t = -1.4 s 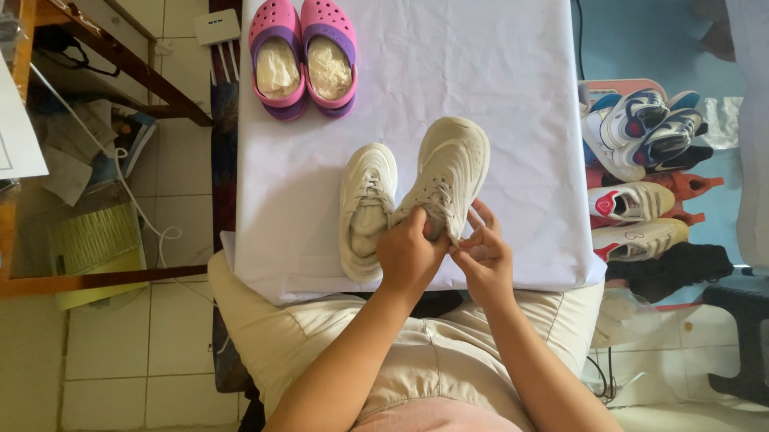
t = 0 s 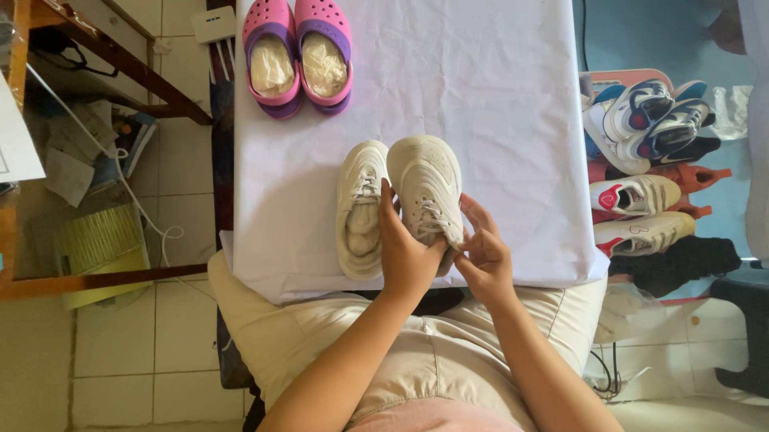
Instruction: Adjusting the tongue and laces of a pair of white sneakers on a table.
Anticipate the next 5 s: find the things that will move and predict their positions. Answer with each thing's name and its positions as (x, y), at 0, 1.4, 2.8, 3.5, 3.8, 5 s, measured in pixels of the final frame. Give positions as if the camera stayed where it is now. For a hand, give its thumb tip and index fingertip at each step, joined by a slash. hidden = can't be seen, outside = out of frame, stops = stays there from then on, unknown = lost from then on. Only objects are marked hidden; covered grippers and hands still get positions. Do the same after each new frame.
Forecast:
white sneaker (right foot): (427, 198) (425, 195) (414, 200) (434, 204) (440, 204) (444, 202)
left hand: (439, 235)/(380, 179) (447, 246)/(447, 241) (443, 244)/(444, 237) (444, 248)/(440, 263) (468, 260)/(469, 257) (441, 243)/(428, 263)
right hand: (454, 253)/(462, 254) (443, 248)/(454, 254) (431, 256)/(445, 238) (429, 267)/(481, 204) (435, 264)/(487, 205) (429, 262)/(489, 207)

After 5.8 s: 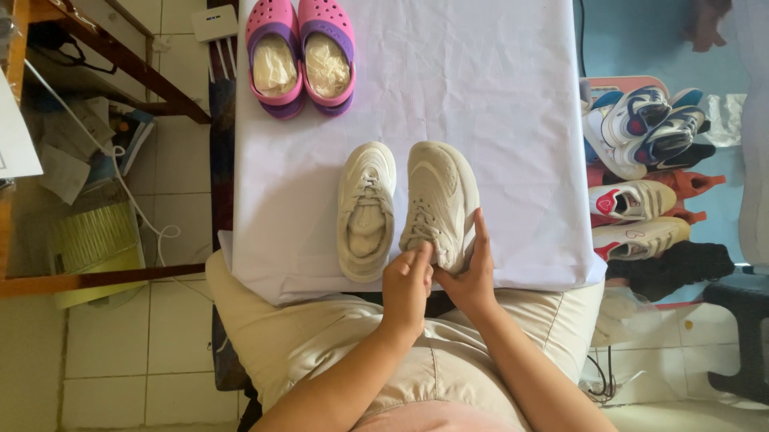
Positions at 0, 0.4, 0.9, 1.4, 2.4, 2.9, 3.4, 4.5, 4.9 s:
white sneaker (right foot): (440, 205) (449, 203) (456, 198) (445, 211) (442, 214) (453, 214) (443, 215) (486, 195) (482, 205)
left hand: (437, 240)/(437, 261) (451, 248)/(446, 255) (433, 237)/(422, 228) (463, 253)/(405, 200) (430, 256)/(404, 198) (436, 267)/(415, 197) (434, 247)/(411, 207) (450, 252)/(438, 231) (451, 251)/(452, 248)
right hand: (433, 265)/(482, 212) (436, 263)/(491, 211) (449, 256)/(497, 204) (449, 265)/(482, 204) (473, 262)/(486, 209) (461, 261)/(490, 201) (451, 267)/(494, 200) (453, 254)/(525, 214) (534, 235)/(498, 204)

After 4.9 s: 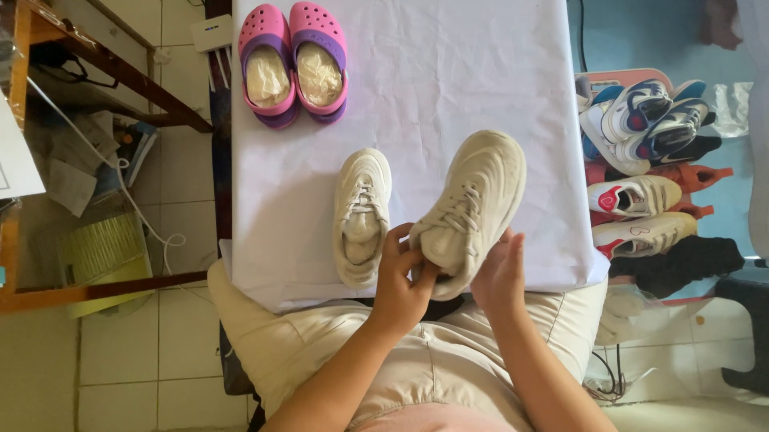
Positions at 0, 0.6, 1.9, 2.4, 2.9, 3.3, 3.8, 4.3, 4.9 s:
white sneaker (right foot): (471, 210) (491, 211) (452, 252) (420, 272) (409, 260) (441, 231) (443, 218) (436, 218) (436, 218)
left hand: (440, 258)/(442, 255) (459, 274)/(443, 281) (453, 266)/(424, 212) (359, 218)/(403, 218) (348, 208)/(377, 211) (336, 205)/(318, 191) (370, 245)/(327, 196) (368, 245)/(333, 201) (386, 298)/(326, 234)
right hand: (524, 239)/(489, 207) (538, 220)/(484, 205) (491, 224)/(449, 230) (444, 284)/(442, 225) (415, 317)/(440, 228) (433, 247)/(464, 216) (444, 215)/(468, 205) (466, 226)/(474, 203) (444, 268)/(445, 257)

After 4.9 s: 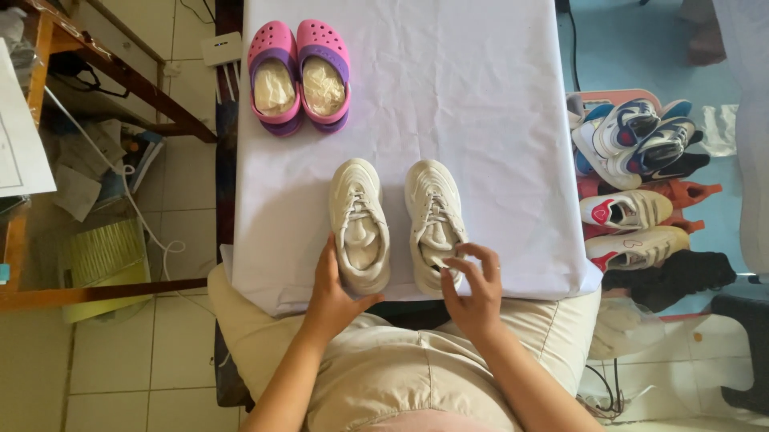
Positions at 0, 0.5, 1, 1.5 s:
white sneaker (left foot): (359, 226) (365, 224) (384, 223) (381, 221)
left hand: (385, 300)/(328, 236) (392, 283)/(337, 227) (404, 282)/(362, 229) (392, 284)/(356, 233)
right hand: (441, 270)/(443, 259) (431, 275)/(435, 264) (419, 283)/(401, 264) (398, 297)/(392, 271)

